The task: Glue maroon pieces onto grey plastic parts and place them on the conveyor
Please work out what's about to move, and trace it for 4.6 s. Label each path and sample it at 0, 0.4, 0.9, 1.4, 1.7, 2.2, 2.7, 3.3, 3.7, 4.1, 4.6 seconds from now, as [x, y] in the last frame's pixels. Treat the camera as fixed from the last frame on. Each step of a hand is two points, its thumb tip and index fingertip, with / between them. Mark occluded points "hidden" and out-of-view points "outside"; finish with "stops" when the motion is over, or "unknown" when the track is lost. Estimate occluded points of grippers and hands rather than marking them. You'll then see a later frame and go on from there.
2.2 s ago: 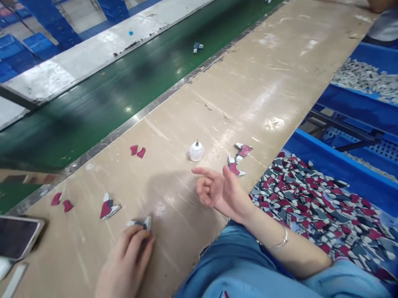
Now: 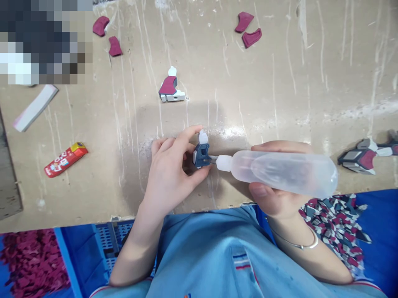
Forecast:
translucent glue bottle: [279, 172] [293, 180] [291, 179] [289, 178] [282, 173] [349, 107] [384, 86] stops
flat maroon piece: [252, 38] [252, 38] [252, 38] [252, 38] [252, 38] [252, 38] [252, 38] [208, 147] [199, 154] [196, 161] [190, 156]
left hand: [202, 163]/[204, 129] [201, 163]/[203, 130] [203, 164]/[203, 131] [200, 163]/[203, 130] [202, 164]/[204, 130] [199, 160]/[202, 133] [193, 159]/[195, 133] [200, 163]/[199, 132] [197, 165]/[199, 131] [207, 176]/[198, 127] [206, 164]/[191, 126]
right hand: [243, 183]/[248, 155] [254, 189]/[263, 157] unknown

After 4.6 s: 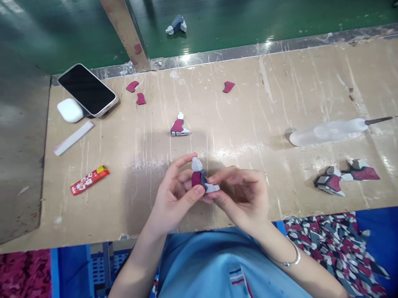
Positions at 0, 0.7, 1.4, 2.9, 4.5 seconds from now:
grey and white plastic part: [200, 177] [211, 176] [211, 170] [222, 178] [226, 184]
flat maroon piece: [197, 179] [210, 181] [212, 177] [224, 184] [230, 191]
left hand: [208, 185]/[196, 156] [209, 186]/[209, 156] [210, 183]/[207, 157] [222, 184]/[195, 188] [238, 194]/[210, 185]
right hand: [211, 191]/[226, 187] [202, 183]/[194, 164] [214, 175]/[204, 164] [218, 189]/[203, 155] [228, 178]/[202, 167]

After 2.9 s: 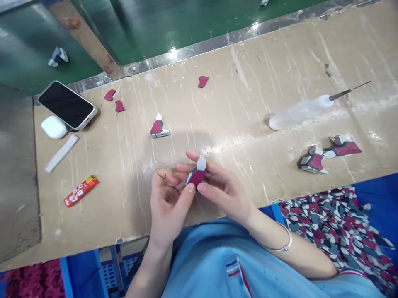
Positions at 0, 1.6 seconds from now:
flat maroon piece: [197, 179] [201, 185]
left hand: [194, 180]/[174, 187] [213, 187]/[191, 181]
right hand: [192, 184]/[180, 154] [200, 173]/[179, 165]

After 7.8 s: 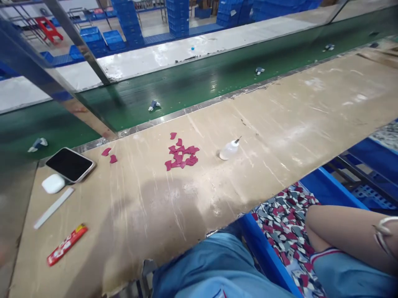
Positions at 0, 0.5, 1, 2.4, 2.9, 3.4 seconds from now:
bunch of maroon pieces: [182, 156] [182, 156] [181, 158] [187, 168] stops
grey and white plastic part: [259, 71] [259, 71] [259, 71] [228, 92] [326, 135] [188, 187]

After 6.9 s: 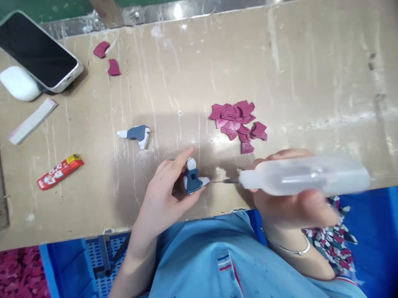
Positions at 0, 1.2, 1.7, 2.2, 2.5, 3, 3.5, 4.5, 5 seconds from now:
translucent glue bottle: [305, 176] [364, 131] stops
grey and white plastic part: [193, 178] [196, 173] [194, 172] [194, 173] [193, 169] [192, 169] [202, 173] [211, 171] [213, 168]
flat maroon piece: hidden [208, 175] [197, 174] [196, 181] [190, 174] [188, 172] [195, 180] [211, 179] [214, 175]
left hand: [200, 185]/[197, 147] [201, 177]/[197, 142] [193, 180]/[199, 145] [209, 199]/[193, 141] [201, 178]/[190, 139] [197, 178]/[188, 139] [199, 179]/[206, 156] [209, 178]/[183, 174] [214, 177]/[180, 185]
right hand: [296, 191]/[264, 162] [218, 176]/[205, 179] [208, 186]/[191, 182] [209, 185]/[194, 187] [205, 183]/[218, 174] [202, 181]/[218, 181] [197, 184]/[204, 151] [214, 176]/[216, 165] [213, 174]/[215, 162]

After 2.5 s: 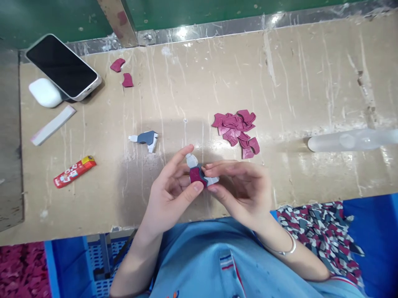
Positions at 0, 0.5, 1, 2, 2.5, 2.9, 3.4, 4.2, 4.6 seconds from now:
grey and white plastic part: [198, 171] [198, 171] [206, 175] [215, 173] [217, 170] [217, 168] [204, 181] [194, 178] [192, 176]
flat maroon piece: [196, 175] [194, 174] [200, 181] [215, 180] [217, 176] [214, 175] [208, 188] [191, 182] [189, 181]
left hand: [206, 180]/[196, 144] [202, 179]/[195, 144] [204, 181]/[210, 160] [213, 179]/[189, 175] [218, 178]/[187, 185] [217, 179]/[180, 182] [232, 193]/[193, 189] [214, 187]/[179, 183] [207, 184]/[180, 179]
right hand: [209, 185]/[221, 176] [206, 183]/[221, 182] [202, 185]/[208, 155] [217, 178]/[220, 167] [217, 176]/[218, 165] [220, 175]/[211, 156] [216, 177]/[189, 176] [204, 186]/[193, 182] [202, 184]/[191, 182]

